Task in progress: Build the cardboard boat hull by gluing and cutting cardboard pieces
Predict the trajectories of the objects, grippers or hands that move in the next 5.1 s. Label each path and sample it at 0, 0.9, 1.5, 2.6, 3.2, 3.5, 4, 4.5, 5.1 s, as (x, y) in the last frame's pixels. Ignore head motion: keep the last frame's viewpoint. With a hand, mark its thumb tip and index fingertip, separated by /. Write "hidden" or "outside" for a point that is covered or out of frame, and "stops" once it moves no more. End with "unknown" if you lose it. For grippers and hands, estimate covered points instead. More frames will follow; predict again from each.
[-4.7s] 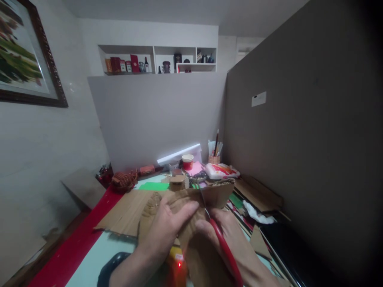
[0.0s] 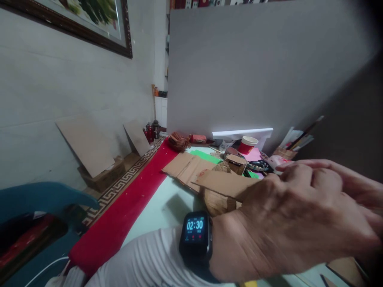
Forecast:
short corrugated cardboard strip: (230, 185) (347, 211) outside (358, 200) outside outside outside outside (347, 216)
left hand: (333, 194)/(332, 193) outside/(326, 175) outside/(357, 181) (348, 197)/(321, 182) outside (363, 185)/(354, 209) outside/(377, 220) (372, 187)/(382, 223) (376, 176)/(323, 197)
right hand: (306, 177)/(294, 169) outside outside (371, 210)/outside (381, 195)/outside (378, 204)/outside (354, 199)/outside unknown

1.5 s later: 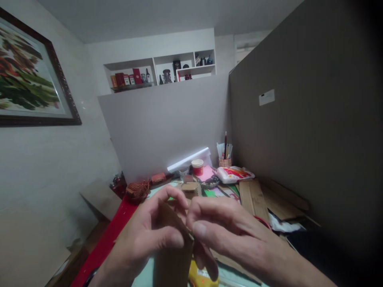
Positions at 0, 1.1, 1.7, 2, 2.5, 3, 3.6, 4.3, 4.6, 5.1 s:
short corrugated cardboard strip: (174, 249) (190, 222) (198, 247) (194, 246) (193, 247) (195, 246) (187, 239) (184, 226) (187, 229) (186, 231)
left hand: (190, 238)/(185, 208) (183, 224)/(181, 213) (187, 210)/(185, 240) (183, 213)/(176, 238) (185, 215)/(180, 243) (182, 214)/(184, 242) (187, 203)/(178, 228) (178, 205)/(184, 224) (190, 209)/(188, 238) (180, 210)/(186, 224)
right hand: (186, 224)/(200, 249) (190, 230)/(203, 243) (185, 219)/(202, 235) (180, 229)/(199, 236) (191, 221)/(205, 233) (191, 216)/(207, 229) (184, 231)/(200, 239) (177, 229)/(190, 231) (187, 223)/(197, 234) (192, 221)/(198, 241)

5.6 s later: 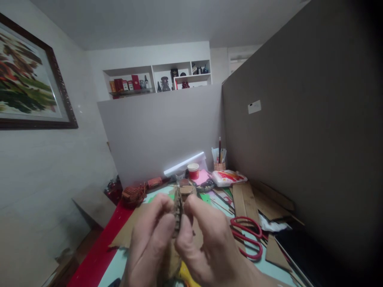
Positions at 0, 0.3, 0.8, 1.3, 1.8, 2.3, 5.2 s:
short corrugated cardboard strip: (178, 222) (176, 220) (176, 216) (176, 211) (177, 217) (176, 218) (213, 240)
left hand: (174, 205)/(176, 218) (180, 200)/(172, 228) (170, 198)/(178, 197) (174, 201)/(180, 195) (174, 205)/(181, 196) (173, 200)/(181, 192) (187, 215)/(186, 218)
right hand: (181, 221)/(186, 235) (181, 220)/(183, 236) (185, 209)/(188, 227) (178, 213)/(180, 222) (182, 216)/(180, 223) (182, 212)/(182, 224) unknown

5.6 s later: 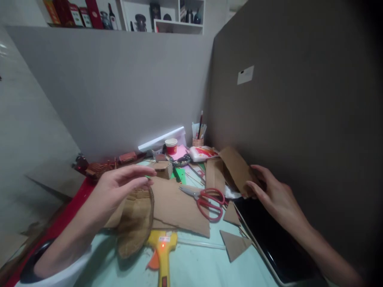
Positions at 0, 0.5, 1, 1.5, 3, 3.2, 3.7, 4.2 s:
short corrugated cardboard strip: (238, 171) (230, 167) (231, 170) stops
black smartphone: (272, 239) (272, 239) (272, 239) (276, 216) (289, 211) (301, 217) (314, 217) (307, 212)
long cardboard strip with printed side: hidden hidden hidden hidden (263, 237) (263, 237) (269, 239) (274, 244)
left hand: (150, 177)/(152, 173) (170, 176)/(171, 173) (206, 170)/(204, 168) (209, 168)/(206, 167) (249, 228)/(249, 222) (252, 231)/(249, 221) (247, 226)/(246, 221) (250, 233)/(248, 231)
right hand: (248, 179)/(248, 167) (238, 181)/(239, 179) (252, 192)/(248, 185) (257, 240)/(264, 207) (278, 233)/(278, 212) (287, 237)/(286, 215) (298, 238)/(296, 219) (291, 230)/(290, 211)

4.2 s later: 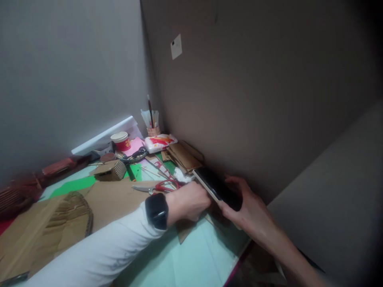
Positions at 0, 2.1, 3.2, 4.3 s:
black smartphone: (218, 188) (195, 203) hidden (188, 212)
long cardboard strip with printed side: (214, 214) hidden (41, 190) (70, 185)
right hand: (223, 199)/(225, 181) (192, 203)/(190, 184) (117, 181)/(131, 160) (130, 170)/(133, 170)

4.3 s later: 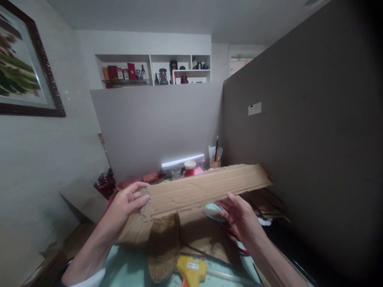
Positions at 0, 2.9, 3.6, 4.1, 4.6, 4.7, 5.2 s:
wide cardboard piece: (203, 234) (203, 234) (203, 234) (203, 234) (186, 223) (185, 223) (192, 201)
long cardboard strip with printed side: (206, 190) (237, 218) (251, 229) (241, 226) (227, 222) stops
cardboard boat hull: (163, 243) (164, 244) (164, 240) (161, 238) (133, 243) (133, 244) (131, 240)
left hand: (153, 194)/(150, 188) (156, 216)/(153, 214) (157, 219)/(154, 215) (154, 223)/(154, 215) (131, 226)/(131, 221) (130, 227)/(130, 223) (127, 227)/(128, 220)
right hand: (225, 193)/(221, 193) (249, 186)/(248, 191) (259, 189)/(259, 195) unknown

